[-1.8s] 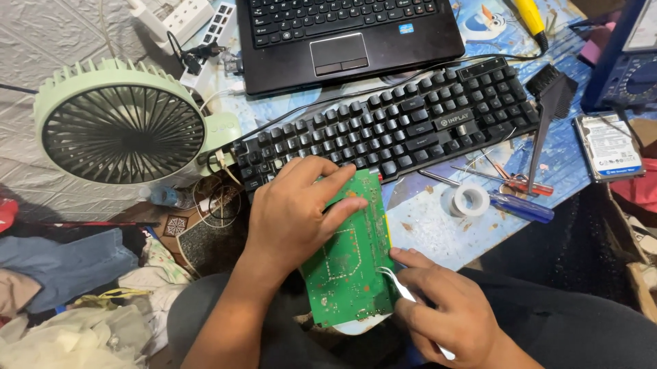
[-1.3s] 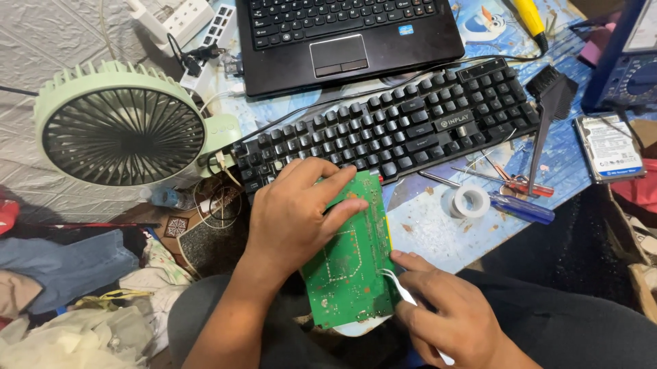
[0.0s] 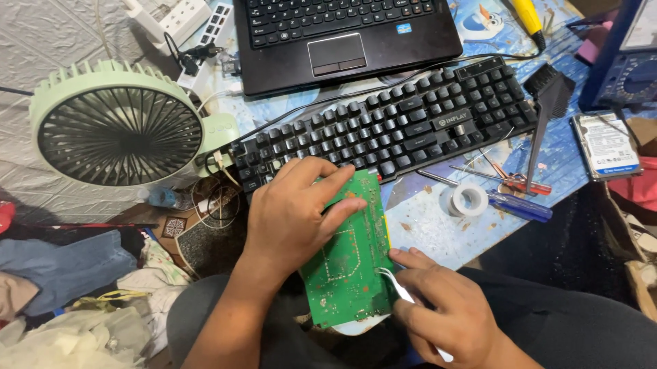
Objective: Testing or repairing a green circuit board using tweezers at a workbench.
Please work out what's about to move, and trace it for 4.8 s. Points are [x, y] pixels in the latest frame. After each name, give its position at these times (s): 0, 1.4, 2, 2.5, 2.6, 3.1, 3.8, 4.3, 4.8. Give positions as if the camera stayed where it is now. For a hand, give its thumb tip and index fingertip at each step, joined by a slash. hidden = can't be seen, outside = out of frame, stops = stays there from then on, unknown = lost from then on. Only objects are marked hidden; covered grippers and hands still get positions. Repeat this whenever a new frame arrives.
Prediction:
green circuit board: [343, 252] [342, 253] [343, 253] [342, 253] [342, 254] [341, 253] [323, 247] [332, 282] [378, 297]
curved metal tweezers: [412, 304] [412, 305] [412, 302] [412, 304] [412, 306] [408, 309] [463, 300] [428, 309] [423, 313]
left hand: [363, 201]/[351, 171] [362, 201]/[350, 171] [362, 202]/[350, 171] [362, 201]/[349, 171] [362, 201]/[349, 171] [361, 201]/[349, 170] [287, 198]/[273, 162] [290, 312]/[250, 262] [370, 355]/[323, 323]
right hand: [413, 308]/[401, 311] [412, 307]/[404, 312] [411, 304]/[403, 309] [410, 305]/[404, 311] [410, 307]/[406, 315] [408, 314]/[400, 315] [440, 294]/[429, 288] [411, 303]/[396, 291] [408, 310]/[402, 288]

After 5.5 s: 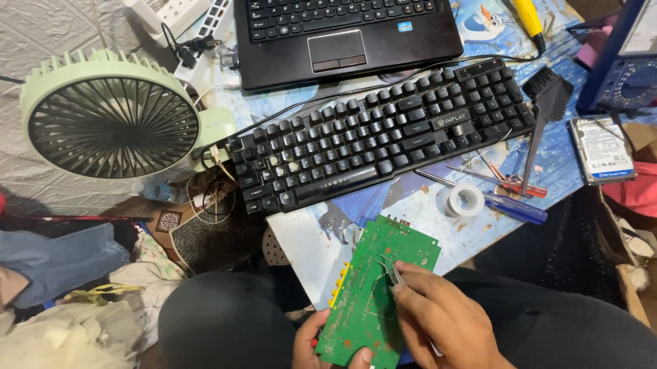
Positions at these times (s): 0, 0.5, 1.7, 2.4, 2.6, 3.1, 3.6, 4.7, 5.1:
curved metal tweezers: [407, 297] [400, 295] [394, 302] [398, 300] [398, 302] [396, 304] [397, 306] [391, 315] [390, 315]
right hand: [400, 310]/[397, 292] [393, 306]/[392, 290] [385, 314]/[388, 300] [390, 309]/[391, 297] [391, 309]/[390, 297] [389, 312]/[388, 301] [390, 313]/[389, 304] [390, 325]/[384, 317] [388, 329]/[384, 317]

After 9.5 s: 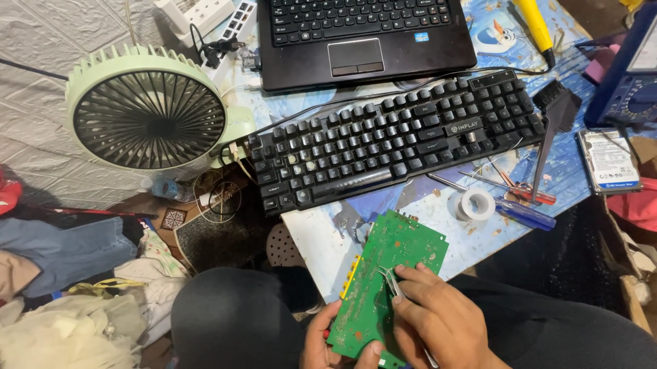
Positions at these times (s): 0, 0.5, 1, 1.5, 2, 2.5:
curved metal tweezers: [402, 305] [401, 307] [403, 303] [401, 305] [404, 301] [413, 296]
right hand: [397, 316]/[398, 306] [394, 327]/[396, 310] [394, 326]/[397, 307] [391, 324]/[395, 309] [396, 317]/[398, 303] [404, 304]/[405, 292]

